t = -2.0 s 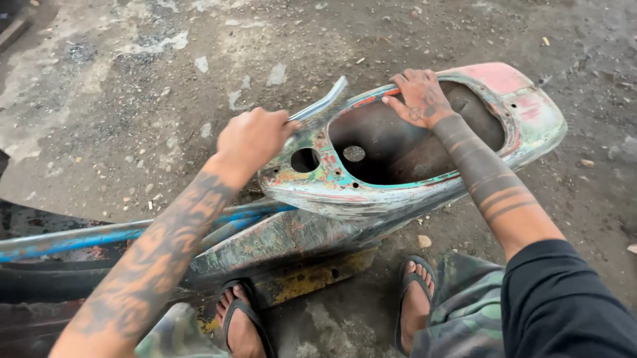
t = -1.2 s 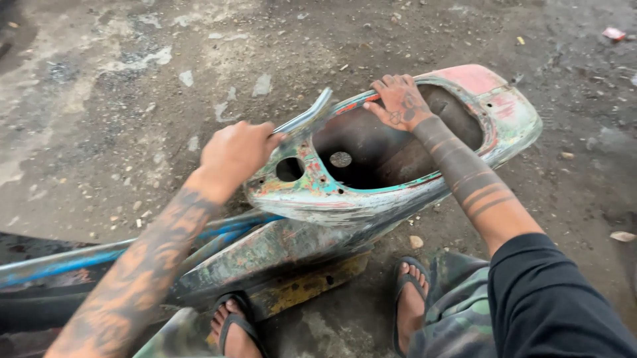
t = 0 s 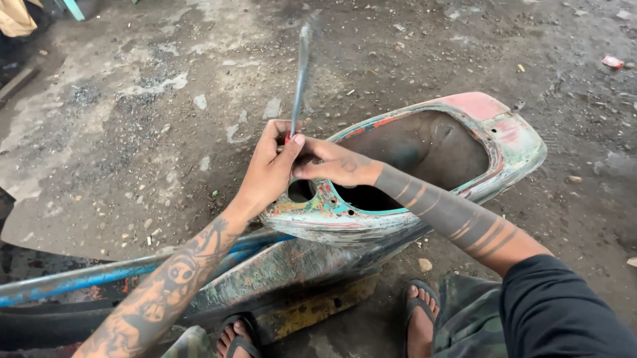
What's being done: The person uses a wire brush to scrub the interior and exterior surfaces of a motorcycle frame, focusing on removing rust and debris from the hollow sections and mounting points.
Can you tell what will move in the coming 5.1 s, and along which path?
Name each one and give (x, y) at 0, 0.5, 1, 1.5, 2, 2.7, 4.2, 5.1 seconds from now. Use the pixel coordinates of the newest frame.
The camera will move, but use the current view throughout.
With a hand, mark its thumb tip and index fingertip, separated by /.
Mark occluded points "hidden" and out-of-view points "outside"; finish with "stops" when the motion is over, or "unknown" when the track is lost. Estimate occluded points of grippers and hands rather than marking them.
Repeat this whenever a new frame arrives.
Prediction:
wire brush with red handle: (297, 107) (316, 100) (325, 96) (360, 103) (396, 121) (376, 129) (366, 135) (365, 141)
left hand: (295, 137)/(298, 130) (321, 131)/(307, 118) (335, 149)/(317, 109) (318, 200)/(309, 168) (320, 203)/(315, 170) stops
right hand: (290, 175)/(284, 165) (297, 151)/(294, 126) (299, 136)/(301, 136) (369, 121)/(377, 130) (401, 133)/(414, 141) (383, 140)/(395, 149) (378, 149)/(391, 156) (378, 154)/(392, 162)

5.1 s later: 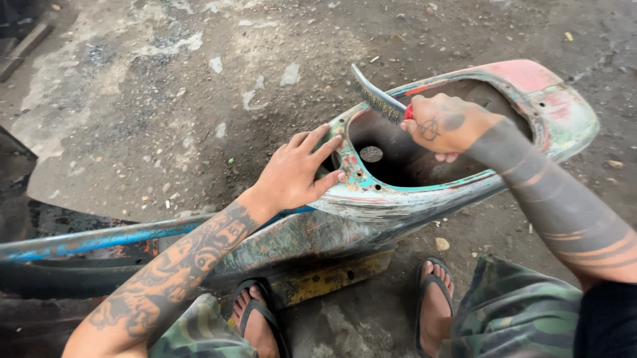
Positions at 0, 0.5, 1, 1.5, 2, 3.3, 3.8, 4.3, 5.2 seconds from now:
wire brush with red handle: (395, 107) (398, 106) (387, 115) (380, 117) (380, 119) (375, 121) (377, 120) (375, 120) (371, 117)
right hand: (409, 123)/(423, 133) (405, 122)/(422, 132) (395, 132)/(415, 138) (391, 134)/(414, 139) (394, 137)/(418, 143) (374, 150)/(386, 155) (375, 147)/(389, 152) (368, 144)/(378, 145) (373, 145)/(378, 148)

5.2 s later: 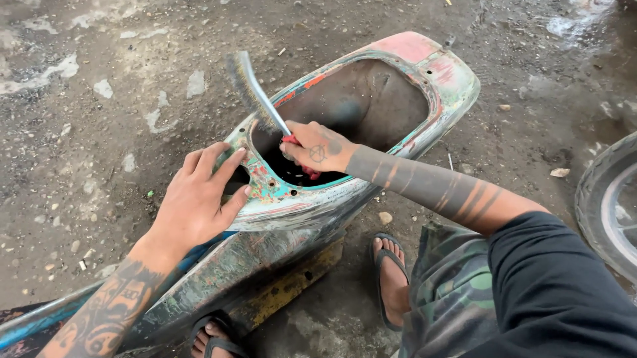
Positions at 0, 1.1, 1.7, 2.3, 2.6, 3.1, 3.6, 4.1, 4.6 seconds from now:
wire brush with red handle: (275, 117) (276, 116) (282, 111) (280, 112) (279, 114) (281, 106) (277, 115) (281, 108) (274, 117)
left hand: (247, 189)/(242, 153) (248, 188)/(242, 152) (249, 187)/(243, 152) (249, 186)/(242, 153) (249, 186)/(241, 153) (247, 187)/(242, 152) (249, 187)/(243, 152) (238, 186)/(233, 168) (241, 205)/(231, 196)
right hand: (285, 145)/(292, 147) (276, 129)/(284, 143) (285, 125)/(289, 139) (285, 127)/(292, 140) (286, 130)/(292, 143) (289, 123)/(295, 136) (286, 127)/(287, 138) (283, 119)/(299, 133) (277, 130)/(296, 143)

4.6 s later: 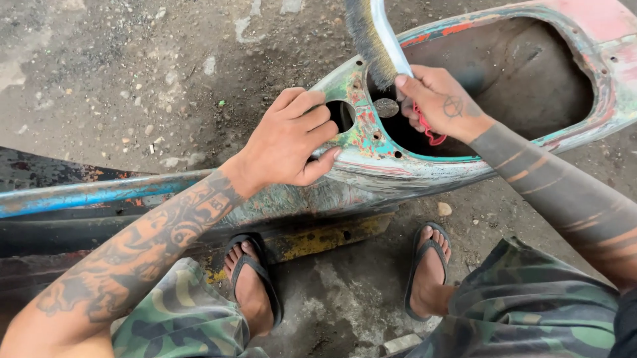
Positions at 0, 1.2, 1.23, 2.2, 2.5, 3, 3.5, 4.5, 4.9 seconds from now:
wire brush with red handle: (397, 60) (412, 53) (416, 50) (414, 51) (406, 57) (415, 52) (400, 63) (403, 61) (398, 63)
right hand: (395, 77)/(408, 99) (406, 64)/(415, 88) (409, 63)/(418, 87) (410, 66)/(420, 83) (402, 71)/(415, 90) (410, 65)/(429, 85) (396, 79)/(411, 101) stops

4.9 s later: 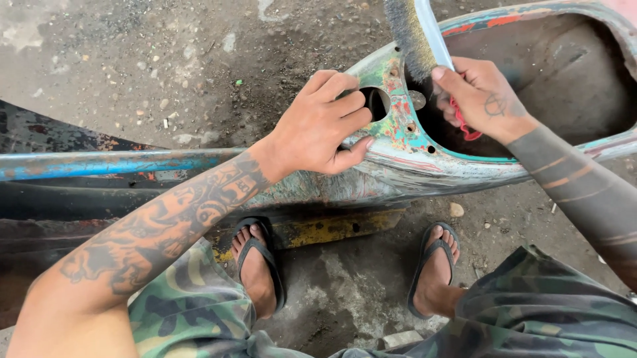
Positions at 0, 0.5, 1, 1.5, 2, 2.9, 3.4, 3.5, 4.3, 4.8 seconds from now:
wire brush with red handle: (438, 52) (465, 33) (442, 47) (448, 42) (463, 34) (437, 58) (467, 37) (470, 36) (457, 44) (439, 59)
right hand: (433, 69)/(447, 95) (456, 46)/(468, 72) (439, 65)/(446, 91) (441, 57)/(450, 81) (455, 48)/(466, 74) (432, 75)/(446, 102) (457, 48)/(468, 70) (459, 46)/(471, 66) (445, 58)/(452, 71) (429, 76)/(446, 97)

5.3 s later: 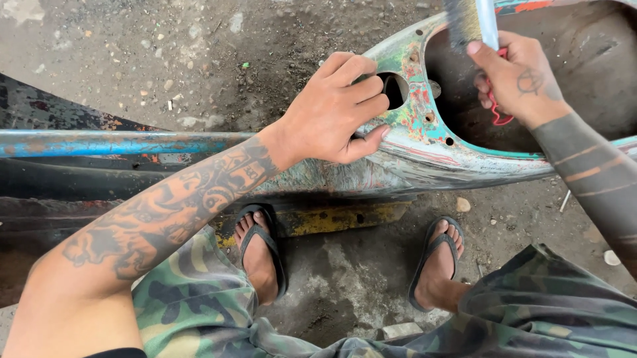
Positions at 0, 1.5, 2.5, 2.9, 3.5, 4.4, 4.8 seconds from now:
wire brush with red handle: (487, 30) (484, 33) (476, 36) (471, 37) stops
right hand: (469, 44)/(483, 63) (476, 48)/(486, 76) (467, 48)/(487, 78) (464, 52)/(481, 83) (461, 52)/(478, 81) (460, 51)/(474, 84) (459, 52)/(472, 84)

